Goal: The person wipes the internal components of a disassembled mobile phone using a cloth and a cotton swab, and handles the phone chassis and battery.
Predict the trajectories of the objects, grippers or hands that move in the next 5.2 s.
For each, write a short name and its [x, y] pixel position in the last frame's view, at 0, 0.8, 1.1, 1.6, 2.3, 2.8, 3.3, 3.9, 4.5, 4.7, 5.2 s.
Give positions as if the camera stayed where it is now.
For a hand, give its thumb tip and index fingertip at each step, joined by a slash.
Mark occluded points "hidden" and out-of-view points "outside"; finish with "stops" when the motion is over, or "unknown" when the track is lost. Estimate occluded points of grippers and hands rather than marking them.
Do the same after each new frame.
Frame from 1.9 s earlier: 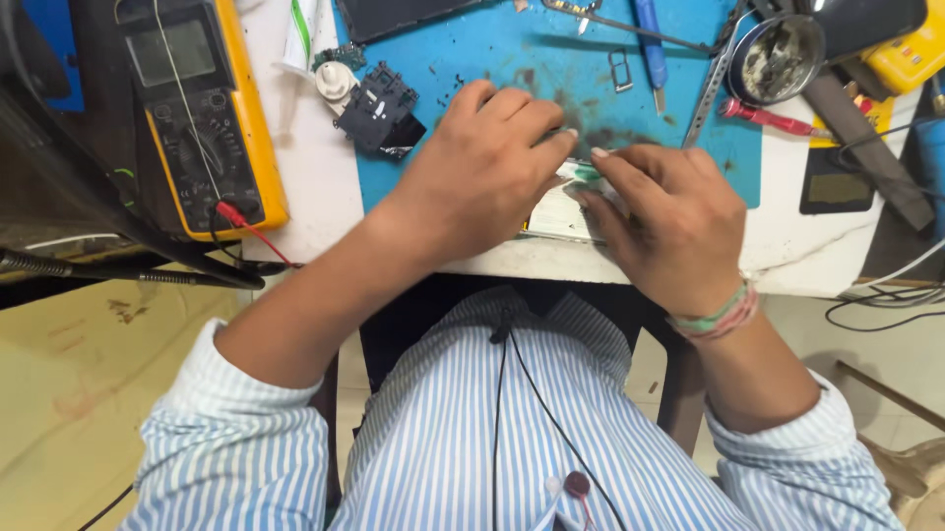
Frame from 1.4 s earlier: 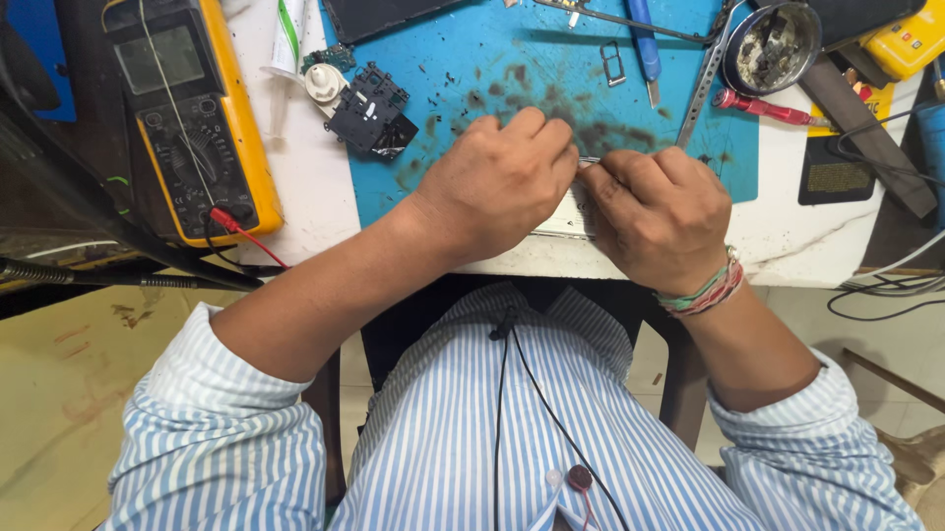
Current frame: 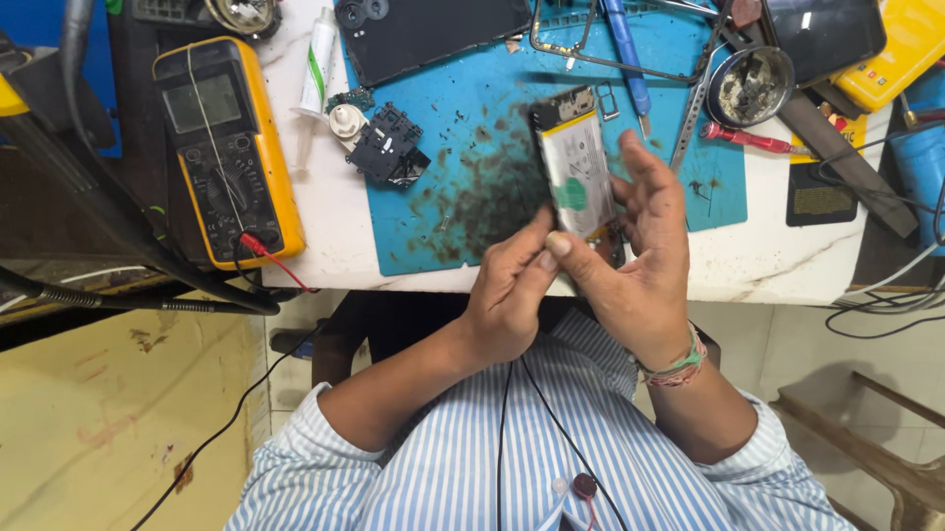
phone chassis: [579, 177] [560, 180] [566, 184] [557, 184] [572, 221] [567, 262] [566, 279] [578, 277] [570, 301] [572, 307] [557, 262]
white phone battery with yellow edges: [577, 174] [560, 175] [565, 181] [556, 186] [582, 205] [563, 240] [565, 256] [581, 247] [574, 272] [578, 279] [644, 258]
left hand: [551, 246]/[577, 210] [471, 159]/[572, 125] [485, 168]/[567, 127] [550, 198]/[556, 125] [566, 228]/[612, 158] [543, 242]/[598, 177] [540, 257]/[602, 208] [572, 235]/[620, 220] [561, 253]/[615, 235] [562, 258]/[614, 239] [520, 210]/[578, 207]
right hand: [561, 236]/[629, 147] [538, 220]/[560, 168] [532, 234]/[547, 226] [547, 259]/[555, 238] [564, 274]/[564, 256] [547, 271]/[560, 287] [555, 280]/[551, 291] [584, 264]/[588, 295] [551, 289]/[584, 322] [554, 290]/[585, 330] [678, 243]/[708, 290]

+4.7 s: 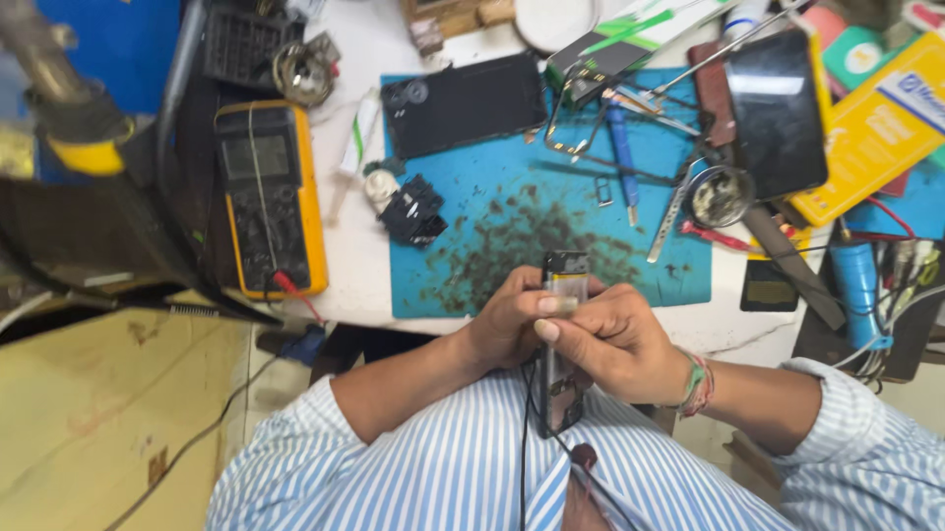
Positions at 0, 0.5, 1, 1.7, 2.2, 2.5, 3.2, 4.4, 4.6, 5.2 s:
phone chassis: [563, 344] [549, 307] [546, 270] [507, 228] [563, 231] [577, 257] [566, 232] [549, 222] [555, 222] [560, 224]
white phone battery with yellow edges: [567, 317] [622, 304] [619, 259] [621, 222] [622, 217] [622, 214] [622, 205] stops
clear plastic battery film: hidden hidden hidden hidden hidden hidden [590, 240] [738, 138] stops
left hand: [554, 301]/[599, 289] [518, 260]/[568, 260] [549, 219]/[572, 225] [428, 195]/[506, 159] [402, 212]/[556, 214] [513, 187]/[624, 230] [523, 188]/[586, 192] [499, 178]/[590, 188] [504, 188]/[549, 172] [511, 193]/[566, 176]
right hand: [547, 326]/[574, 365] [651, 291]/[679, 333] [617, 236]/[599, 222] [610, 274]/[633, 224] [650, 217]/[640, 194] [617, 202]/[615, 171] [587, 239]/[621, 239] [700, 166]/[715, 154] [554, 222]/[564, 200] [551, 221]/[554, 200]

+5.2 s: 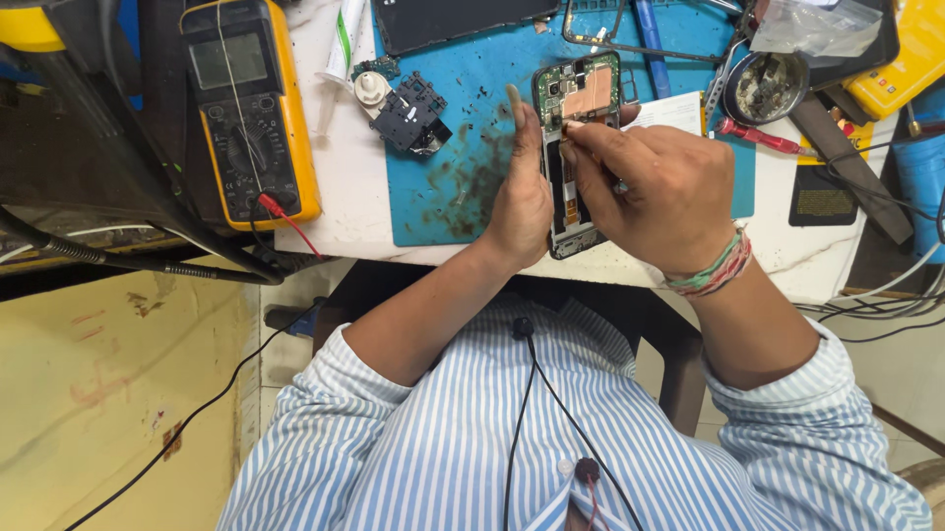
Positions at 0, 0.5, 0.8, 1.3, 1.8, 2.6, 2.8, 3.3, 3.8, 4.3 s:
phone chassis: [579, 155] [579, 150] [581, 147] [549, 140] [577, 138] [565, 175] [569, 174] [568, 182] [594, 189] [597, 189]
black phone display panel: hidden hidden hidden hidden [567, 144] [572, 179] [575, 177] [574, 184] [601, 192] [604, 194]
left hand: [522, 116]/[588, 94] [522, 138]/[575, 112] [522, 134]/[592, 122] [483, 103]/[586, 93] [539, 130]/[582, 83] [523, 107]/[588, 90] [532, 110]/[606, 105] [556, 105]/[634, 126] [580, 128]/[650, 164] [606, 133]/[660, 171]
right hand: [571, 150]/[577, 124] [591, 178]/[581, 131] [611, 144]/[622, 118] [596, 213]/[595, 208] [591, 250]/[638, 201] [609, 121]/[605, 102] [601, 110]/[593, 92] [615, 111]/[610, 98] [622, 139]/[653, 111] [656, 148]/[693, 122]

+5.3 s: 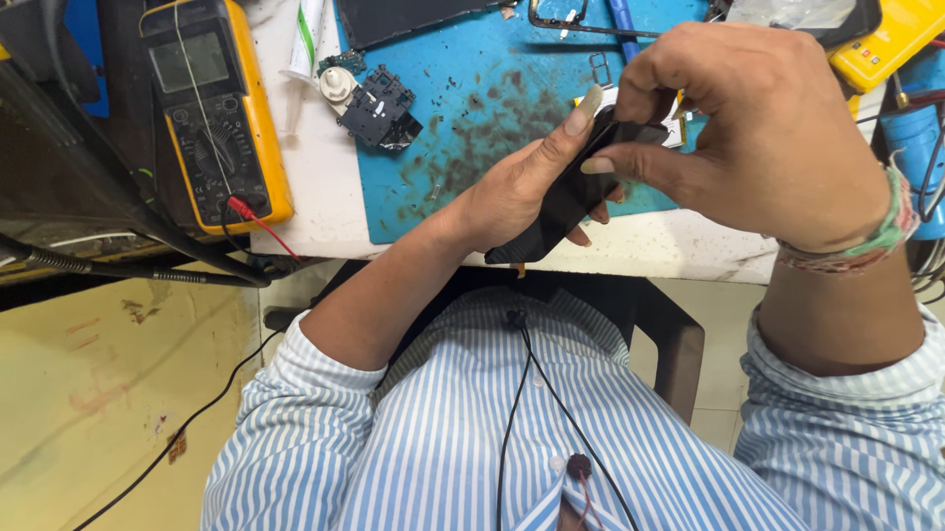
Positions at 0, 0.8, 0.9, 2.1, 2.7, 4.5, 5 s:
phone chassis: [573, 177] [560, 175] [560, 175] [450, 118] [475, 143] [543, 191] [543, 191]
black phone display panel: [579, 192] [571, 201] [571, 201] [745, 52] hidden hidden hidden
thin black phone rim frame: [617, 7] [617, 7] [617, 7] [617, 7] [617, 7] [565, 27] [554, 31]
left hand: [568, 120]/[624, 165] [578, 103]/[627, 123] [578, 102]/[620, 110] [332, 51]/[485, 43] [373, 94]/[506, 73] [513, 236]/[455, 152] [516, 230]/[453, 143]
right hand: [598, 169]/[641, 110] [629, 167]/[635, 131] [632, 172]/[638, 137] [748, 119]/[750, 117] [573, 199]/[602, 150] [616, 28]/[637, 21] [626, 52]/[630, 35]

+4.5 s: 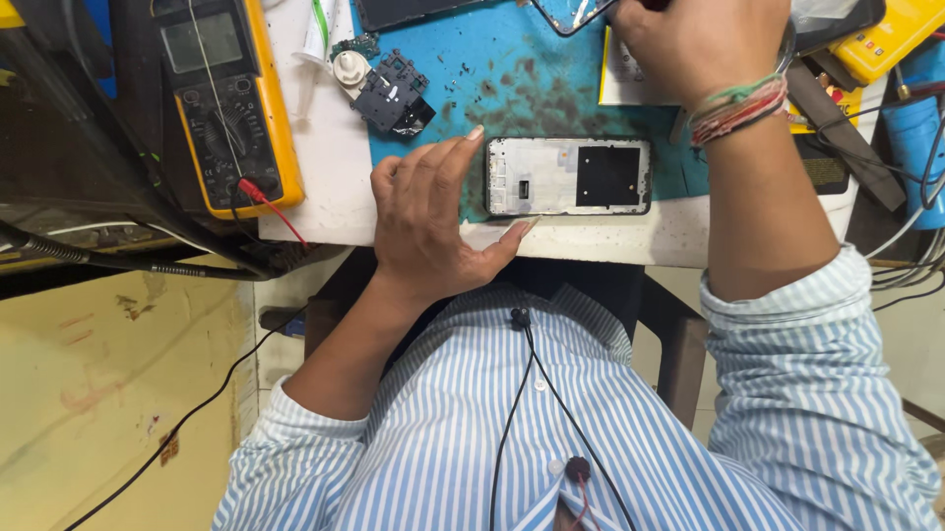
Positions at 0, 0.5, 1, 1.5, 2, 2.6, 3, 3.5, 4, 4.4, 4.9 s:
phone chassis: [567, 177] [567, 177] [567, 177] [567, 177] [546, 168] stops
blue-handled scraper tool: hidden hidden [539, 203] [593, 160] hidden hidden hidden [559, 165] [553, 162] stops
left hand: [526, 221]/[473, 133] [530, 215]/[471, 124] [531, 240]/[498, 167] [570, 266]/[554, 212] [504, 227]/[460, 140] [504, 222]/[469, 143] stops
right hand: [632, 13]/[653, 6] [642, 37]/[646, 20] [603, 189]/[593, 171] [615, 146]/[593, 108] [511, 142]/[501, 121] [502, 149]/[493, 135] [497, 153]/[489, 142] [499, 183]/[490, 170] [517, 146]/[500, 131] [508, 143]/[499, 132] [511, 153]/[493, 129]

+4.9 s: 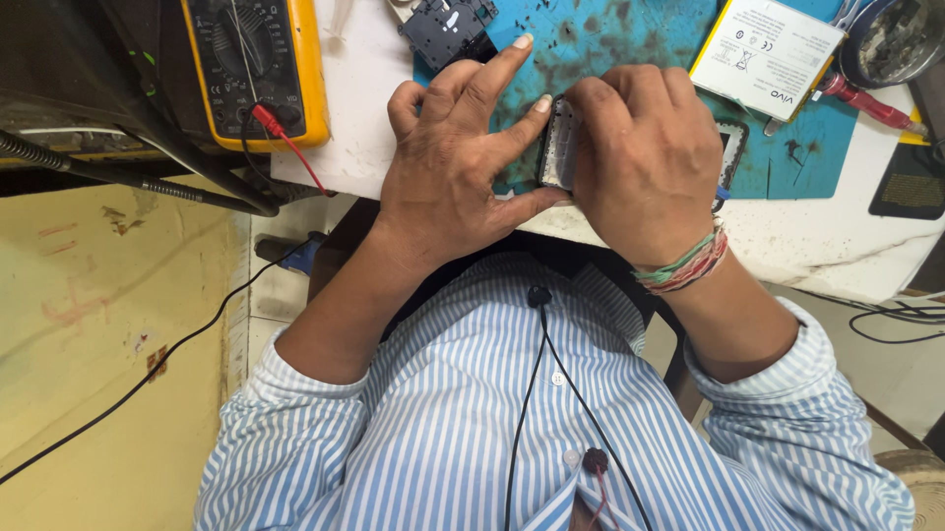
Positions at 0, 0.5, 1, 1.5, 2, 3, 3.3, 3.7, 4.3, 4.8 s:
phone chassis: [639, 152] [646, 153] [641, 155] [648, 157] [643, 154] [642, 153] [648, 164] [621, 182] [624, 240] [615, 232]
blue-handled scraper tool: [657, 158] [658, 181] [663, 176] [669, 170] [661, 159] hidden hidden hidden [690, 174] [673, 168]
left hand: [565, 209]/[542, 112] [555, 200]/[542, 115] [562, 207]/[545, 114] [558, 201]/[543, 113] [565, 204]/[540, 116] [559, 201]/[540, 115] [567, 211]/[541, 102] [550, 204]/[625, 178] [570, 207]/[662, 245] [565, 207]/[646, 250]
right hand: [593, 127]/[581, 95] [563, 182]/[559, 134] [596, 141]/[585, 127] [577, 194]/[558, 171] [602, 116]/[592, 108] [607, 183]/[586, 153] [620, 212]/[665, 126] [586, 211]/[668, 162] [652, 163]/[657, 133] [643, 153]/[644, 141]

